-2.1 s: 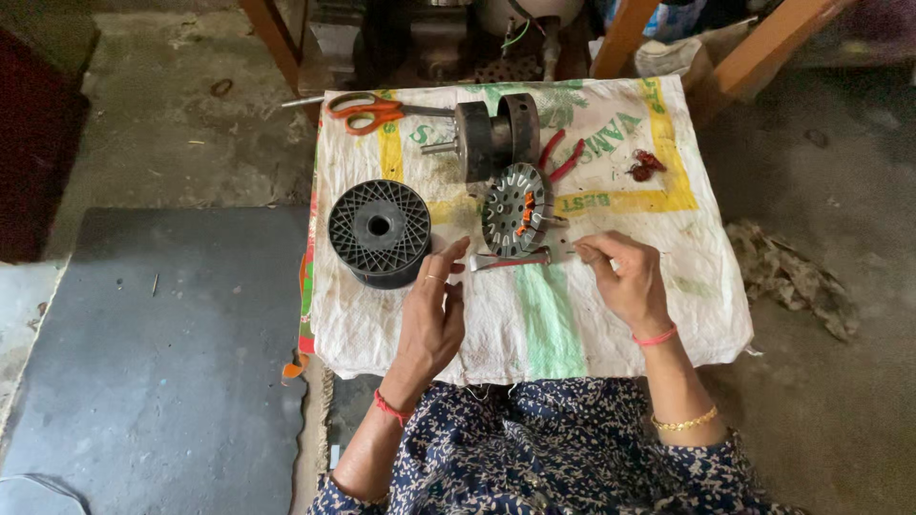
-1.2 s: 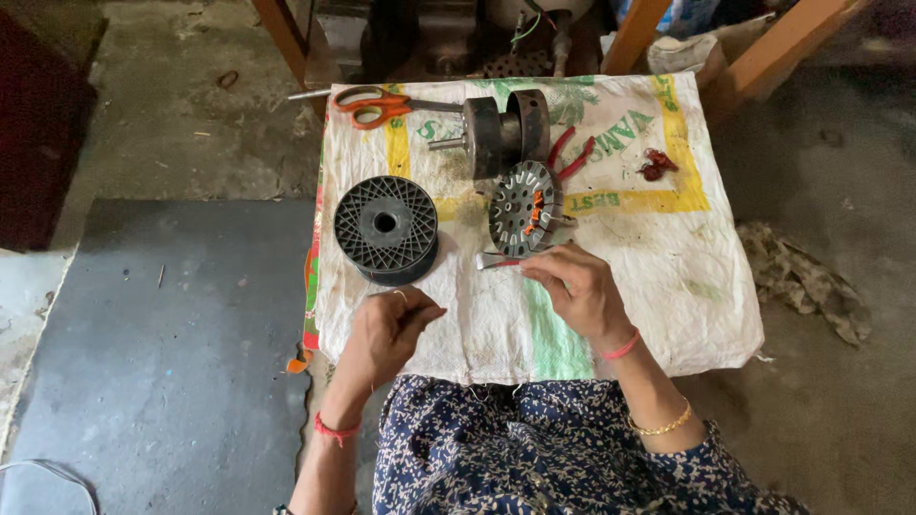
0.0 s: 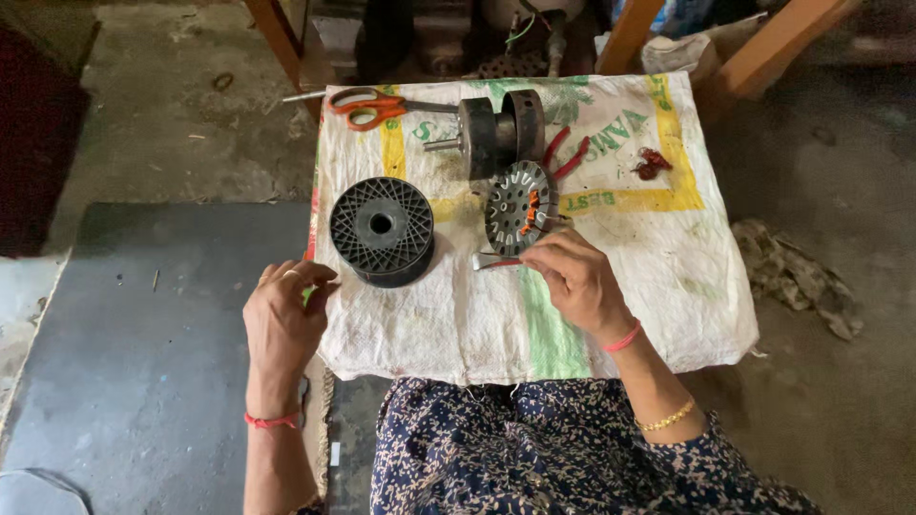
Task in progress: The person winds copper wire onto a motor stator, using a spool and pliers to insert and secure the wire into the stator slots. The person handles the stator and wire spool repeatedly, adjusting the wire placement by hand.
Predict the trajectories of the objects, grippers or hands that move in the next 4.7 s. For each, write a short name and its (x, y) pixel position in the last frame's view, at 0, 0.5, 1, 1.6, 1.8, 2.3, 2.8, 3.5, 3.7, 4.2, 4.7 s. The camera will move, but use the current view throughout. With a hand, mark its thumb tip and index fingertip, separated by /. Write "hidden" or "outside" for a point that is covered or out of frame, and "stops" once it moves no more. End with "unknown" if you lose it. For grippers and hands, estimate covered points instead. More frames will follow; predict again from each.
thin copper wire: (437, 270) (516, 283) (510, 300) (536, 272) (533, 277) (537, 259) (514, 270) (541, 256) (485, 271) (520, 258) (543, 271)
left hand: (332, 287)/(328, 264) (506, 347)/(507, 262) (521, 284)/(531, 274) (533, 293)/(536, 287) (539, 296)/(544, 291) (520, 292)/(528, 285) (512, 315)/(504, 251) (533, 286)/(525, 292) (454, 289)/(447, 298) (484, 306)/(470, 229) (546, 286)/(535, 289)
right hand: (537, 262)/(527, 254) (518, 300)/(516, 294) (520, 319)/(513, 310) (547, 271)/(542, 261) (542, 274)/(535, 264) (551, 237)/(545, 231) (522, 275)/(515, 268) (543, 228)/(548, 222) (514, 253)/(516, 243) (534, 266)/(533, 257) (546, 260)/(547, 254)

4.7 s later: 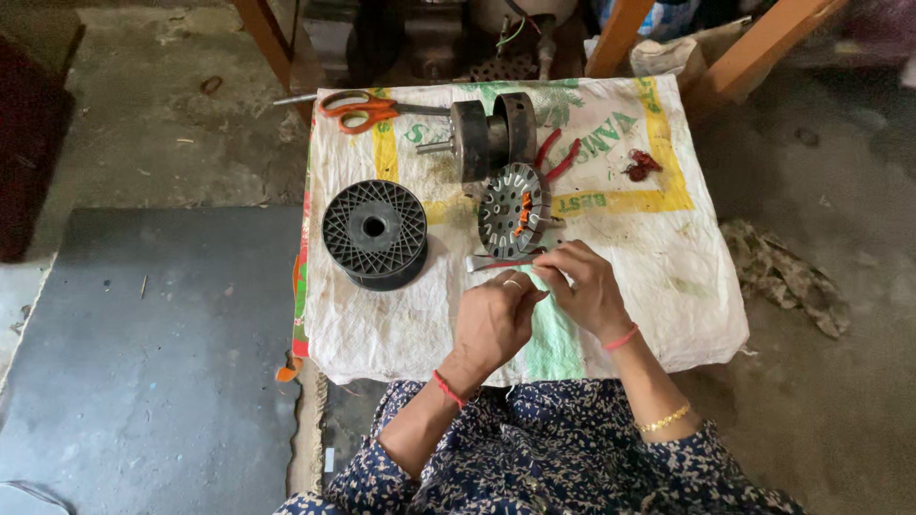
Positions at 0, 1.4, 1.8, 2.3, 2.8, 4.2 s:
thin copper wire: (540, 279) (530, 283) (526, 264) (485, 284) (523, 288) (522, 285)
left hand: (543, 294)/(532, 298) (533, 297)/(522, 298) (519, 283)/(512, 289) (422, 305)/(412, 283) (523, 298)/(514, 296) (517, 298)/(515, 281)
right hand: (543, 269)/(543, 263) (531, 277)/(530, 268) (538, 247)/(537, 242) (508, 285)/(505, 282) (528, 289)/(529, 280) (528, 289)/(524, 280)

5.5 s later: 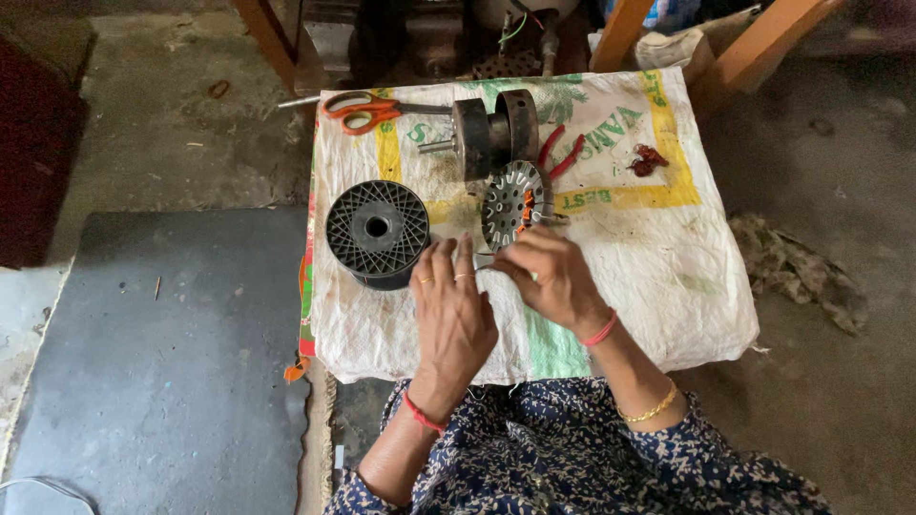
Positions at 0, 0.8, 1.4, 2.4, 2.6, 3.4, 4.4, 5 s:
thin copper wire: (491, 260) (517, 294) (457, 265) (527, 281) (526, 266) (497, 280) (510, 295) (502, 276)
left hand: (476, 294)/(463, 245) (507, 318)/(488, 324) (398, 274)/(385, 292) (515, 301)/(504, 306) (503, 292)/(494, 297) (457, 299)/(449, 309) (485, 317)/(474, 327) (463, 300)/(455, 312)
right hand: (502, 264)/(502, 260) (533, 273)/(532, 269) (514, 256)/(517, 250) (542, 263)/(541, 258) (552, 244)/(550, 238) (535, 264)/(533, 258) (538, 283)/(536, 278) (541, 257)/(551, 253)

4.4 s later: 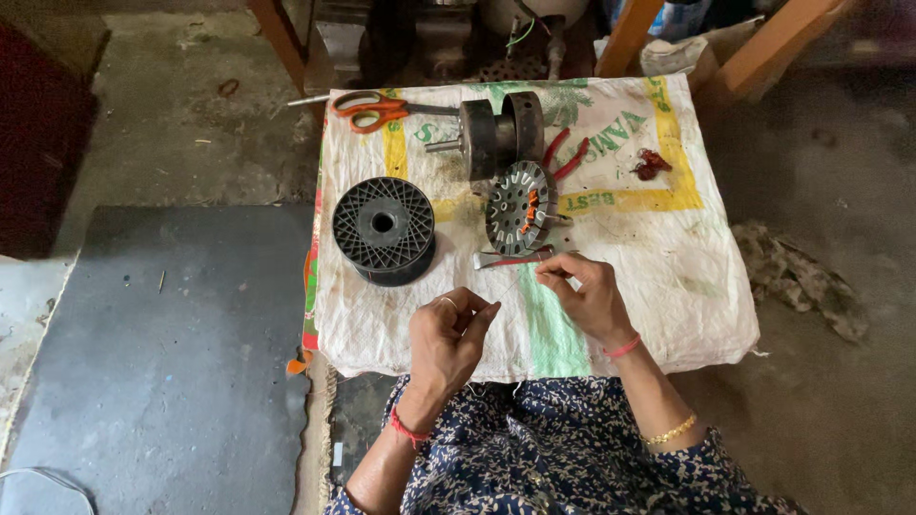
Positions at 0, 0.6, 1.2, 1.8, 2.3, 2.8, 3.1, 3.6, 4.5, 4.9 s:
thin copper wire: (518, 289) (511, 269) (497, 252) (536, 285) (499, 256) (522, 307) (544, 293) (478, 268) (544, 274) (513, 278)
left hand: (493, 308)/(482, 318) (473, 291)/(464, 302) (464, 296)/(443, 237) (524, 317)/(511, 325) (513, 307)/(483, 252) (522, 323)/(507, 329) (543, 326)/(527, 331) (427, 272)/(423, 272) (533, 315)/(540, 310) (524, 320)/(499, 263)
right hand: (546, 278)/(543, 273) (550, 252)/(560, 248) (511, 250)/(515, 244) (543, 262)/(545, 255) (516, 256)/(513, 246) (522, 293)/(523, 286) (551, 258)/(552, 248) (528, 261)/(527, 256) (550, 244)/(554, 232) (517, 278)/(515, 264)

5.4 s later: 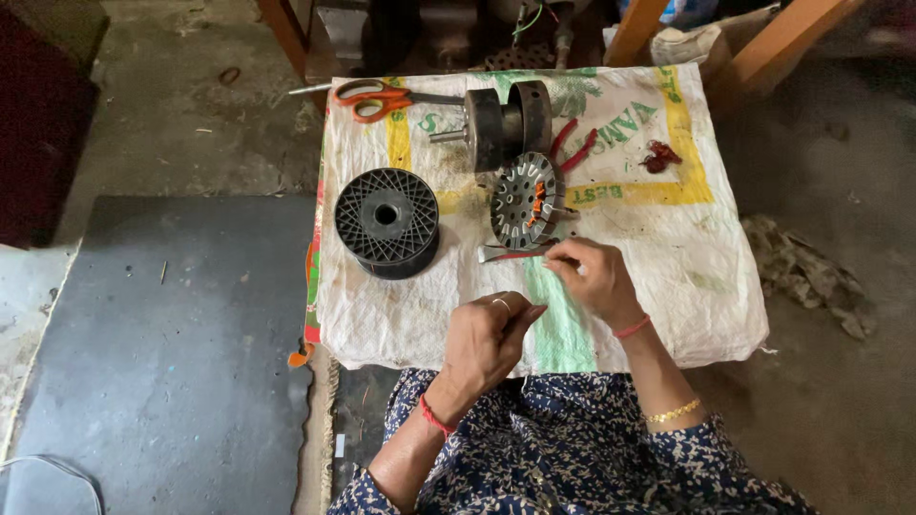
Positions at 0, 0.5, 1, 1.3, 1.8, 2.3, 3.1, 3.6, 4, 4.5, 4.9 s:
thin copper wire: (545, 285) (511, 256) (531, 303) (557, 298) (493, 294) (494, 264) (546, 283) (532, 260) (483, 278) (509, 310) (524, 313)
left hand: (543, 310)/(524, 319) (519, 306)/(489, 242) (542, 327)/(533, 321) (570, 351)/(561, 349) (485, 306)/(485, 320) (447, 263)/(441, 278) (534, 299)/(532, 297) (496, 290)/(492, 287) (419, 282)/(417, 268) (424, 272)/(435, 237) (532, 289)/(542, 273)
right hand: (546, 262)/(550, 256) (527, 253)/(530, 245) (523, 287)/(527, 276) (544, 253)/(550, 241) (511, 278)/(509, 267) (539, 267)/(536, 261) (550, 277)/(550, 268) (568, 230)/(568, 222) (547, 275)/(542, 271) (527, 312)/(530, 311) (525, 334)/(526, 323)

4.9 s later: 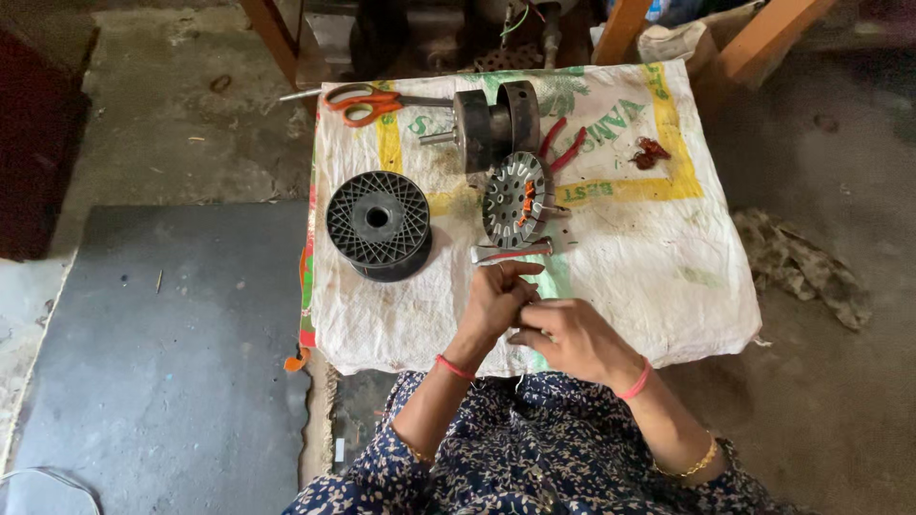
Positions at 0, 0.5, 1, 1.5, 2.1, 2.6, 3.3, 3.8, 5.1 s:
thin copper wire: (518, 312) (546, 266) (491, 276) (506, 287) (518, 273) (537, 262) (497, 256) (509, 285) (533, 276)
left hand: (526, 288)/(536, 272) (537, 292)/(552, 282) (449, 298)/(470, 294) (513, 259)/(509, 269) (514, 294)/(525, 288) (519, 288)/(531, 279) (481, 243)/(498, 238) (521, 268)/(517, 250) (509, 289)/(509, 290)
right hand: (519, 333)/(520, 321) (545, 251)/(546, 242) (513, 261)/(518, 252) (505, 297)/(506, 291) (532, 272)/(523, 258) (550, 249)/(541, 240) (522, 261)/(506, 254) (531, 302)/(512, 293) (554, 265)/(556, 255)

